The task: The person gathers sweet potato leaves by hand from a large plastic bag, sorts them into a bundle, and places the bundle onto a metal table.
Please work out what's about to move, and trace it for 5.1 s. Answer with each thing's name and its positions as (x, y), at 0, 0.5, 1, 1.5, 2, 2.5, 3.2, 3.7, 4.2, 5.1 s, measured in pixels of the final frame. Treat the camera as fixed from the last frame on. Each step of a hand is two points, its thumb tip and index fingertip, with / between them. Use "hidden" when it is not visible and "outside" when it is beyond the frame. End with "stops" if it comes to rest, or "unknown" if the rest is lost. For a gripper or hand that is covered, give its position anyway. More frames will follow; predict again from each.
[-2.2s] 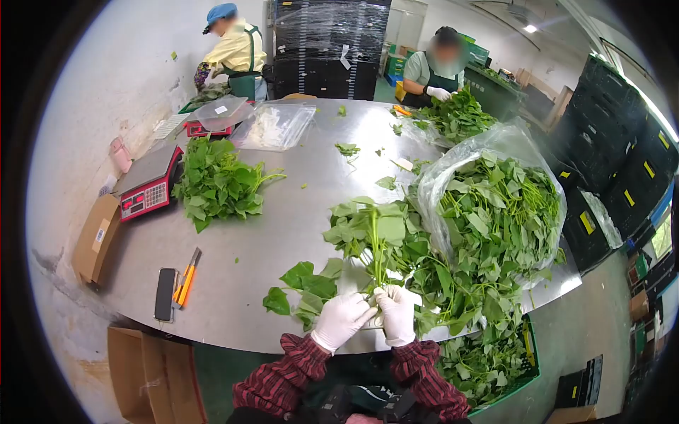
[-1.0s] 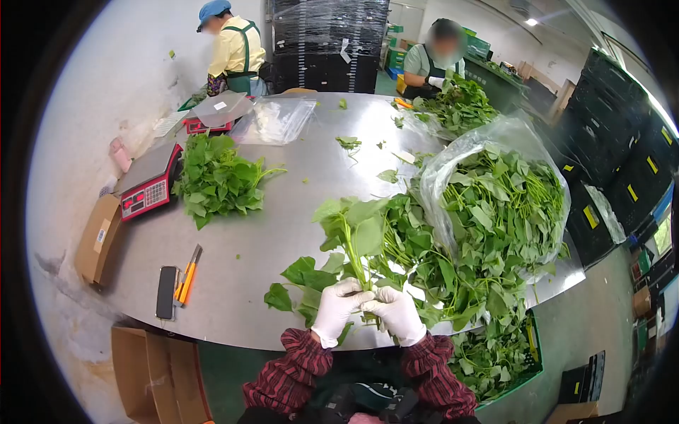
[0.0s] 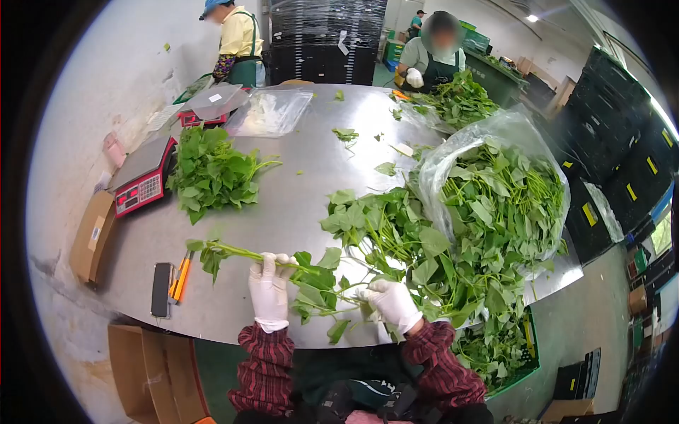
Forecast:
bundle of sweet potato leaves: (242, 255) (216, 261) (263, 242) (328, 235) (285, 230) (320, 234) (266, 241) (266, 253) (295, 230) (260, 253)
left hand: (267, 258)/(274, 258) (232, 261)/(239, 260) (307, 273)/(310, 269) (352, 264)/(354, 265) (310, 243)/(318, 243) (338, 274)/(346, 281) (289, 279)/(298, 276) (308, 278)/(316, 276) (340, 256)/(340, 261) (283, 258)/(291, 261)
right hand: (359, 291)/(362, 296) (352, 293)/(367, 290) (376, 234)/(379, 245) (361, 281)/(365, 281) (410, 273)/(410, 277) (359, 295)/(355, 301) (401, 262)/(408, 267) (373, 250)/(384, 256) (354, 285)/(364, 288) (400, 270)/(397, 276)

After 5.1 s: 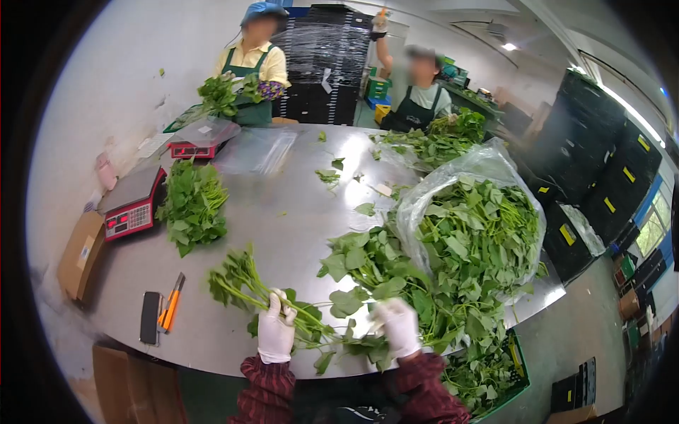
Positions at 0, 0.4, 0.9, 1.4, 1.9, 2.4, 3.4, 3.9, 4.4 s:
bundle of sweet potato leaves: (250, 288) (254, 286) (241, 281) (255, 289) (227, 287) (279, 276) (252, 293) (245, 293) (259, 291)
left hand: (272, 293)/(279, 296) (288, 300)/(292, 300) (268, 300)/(274, 292) (272, 301)/(282, 294) (250, 306)/(255, 293) (317, 299)/(320, 298) (282, 308)/(292, 312) (281, 314)/(284, 314) (280, 309)/(287, 310)
right hand: (380, 303)/(378, 309) (390, 300)/(399, 305) (356, 284)/(371, 277) (320, 339)/(324, 341) (337, 294)/(351, 299) (335, 320)/(339, 318) (362, 303)/(365, 304) (319, 324)/(327, 328) (360, 305)/(363, 311)

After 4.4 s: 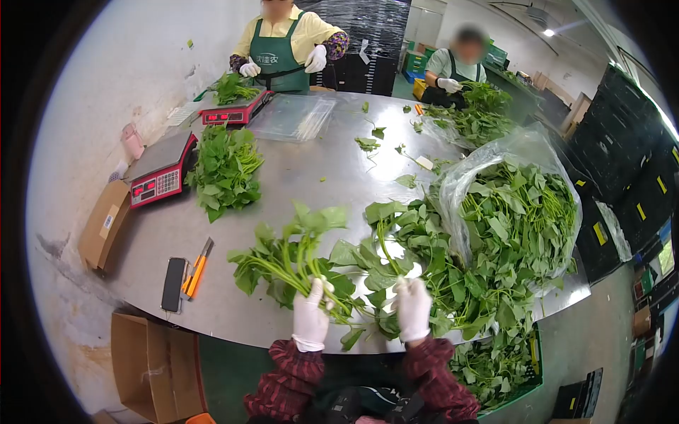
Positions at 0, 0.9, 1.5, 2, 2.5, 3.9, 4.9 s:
bundle of sweet potato leaves: (294, 260) (326, 249) (333, 256) (312, 246) (406, 259) (424, 269) (397, 253)
left hand: (315, 280)/(323, 281) (348, 270)/(355, 268) (348, 286)/(359, 281) (327, 278)/(330, 281) (393, 325)/(388, 302) (395, 333)/(392, 318) (399, 287)/(395, 284)
right hand: (398, 281)/(400, 288) (371, 302)/(372, 299) (359, 303)/(364, 294) (408, 285)/(427, 277) (395, 280)/(378, 293) (411, 283)/(402, 287) (387, 291)/(394, 286)

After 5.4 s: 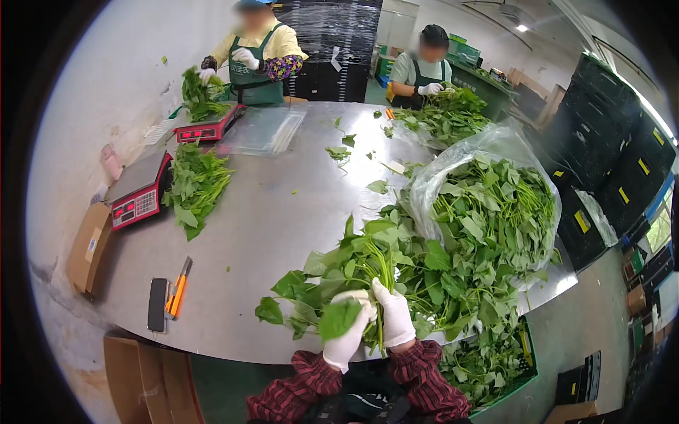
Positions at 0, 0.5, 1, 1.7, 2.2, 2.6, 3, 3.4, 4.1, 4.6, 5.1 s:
bundle of sweet potato leaves: (369, 265) (367, 258) (396, 246) (327, 269) (345, 270) (338, 274) (385, 242) (397, 239) (302, 326) (210, 187) (210, 187)
heap of loose leaf scraps: (303, 297) (303, 297) (303, 297) (303, 297) (303, 297) (303, 297) (303, 297) (303, 297) (303, 297) (345, 294) (456, 304)
left hand: (366, 307)/(366, 299) (357, 304)/(358, 292) (330, 316)/(337, 306) (336, 300)/(338, 284) (315, 305)/(313, 299) (319, 289)/(312, 288) (270, 276)/(263, 280) (304, 291)/(304, 284) (307, 332)/(325, 306) (268, 264)/(281, 226) (436, 324)/(456, 299)
right hand: (378, 282)/(368, 284) (382, 279)/(369, 287) (390, 272)/(386, 274) (359, 308)/(359, 304) (380, 307)/(380, 305) (378, 314)/(377, 313) (397, 287)/(390, 297) (415, 269)/(417, 282) (353, 315)/(364, 297) (347, 333)/(362, 293) (440, 322)/(448, 323)

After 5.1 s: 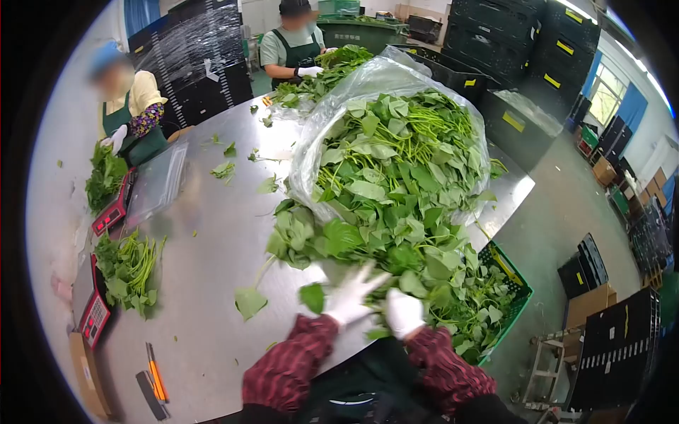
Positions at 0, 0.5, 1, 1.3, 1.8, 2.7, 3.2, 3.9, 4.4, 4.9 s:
small bundle of sweet potato leaves: hidden (319, 254) (331, 257) (310, 275) (346, 265) (304, 285) (313, 286) (292, 275) (327, 287) (239, 307)
heap of loose leaf scraps: (393, 276) (479, 308) (468, 316) stops
left hand: (377, 309)/(385, 274) (470, 301)/(497, 281) (336, 247)/(335, 224) (293, 277)/(291, 267) (330, 277)/(336, 264) (298, 341)/(305, 343) (291, 335)/(303, 334) (278, 332)/(291, 332) (308, 347)/(323, 349) (255, 332)/(268, 334)
right hand: (383, 302)/(393, 300) (498, 305)/(520, 284) (429, 274)/(441, 233) (475, 295)/(481, 292) (417, 307)/(402, 315) (312, 335)/(313, 338) (313, 341)/(308, 334) (396, 325)/(396, 321) (311, 324)/(314, 339) (412, 294)/(407, 304)

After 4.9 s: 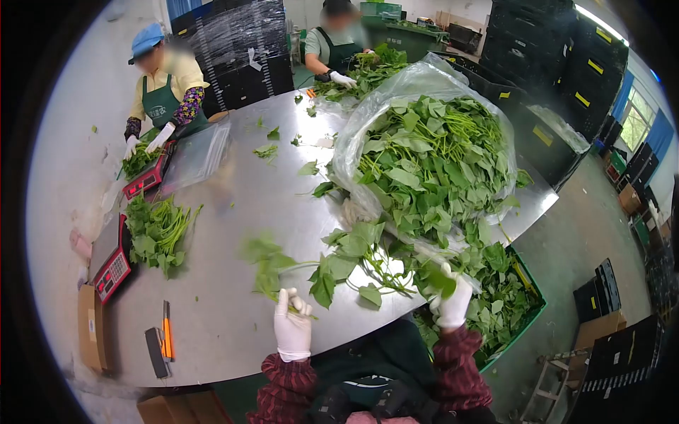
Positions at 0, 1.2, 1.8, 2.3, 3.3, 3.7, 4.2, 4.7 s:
small bundle of sweet potato leaves: (271, 269) (280, 258) (290, 281) (285, 270) (330, 249) (370, 253) (371, 255) (383, 257)
left hand: (285, 291)/(297, 294) (332, 291)/(330, 275) (339, 294)/(342, 305) (318, 288)/(329, 286) (356, 314)/(348, 304) (367, 325)/(371, 306) (361, 331)/(371, 313) (361, 332)/(362, 315)
right hand: (435, 272)/(430, 282) (423, 275)/(438, 255) (349, 311)/(357, 310) (368, 303)/(378, 283) (348, 288)/(351, 299) (383, 274)/(367, 273) (392, 278)/(378, 277) (389, 280)/(378, 276)

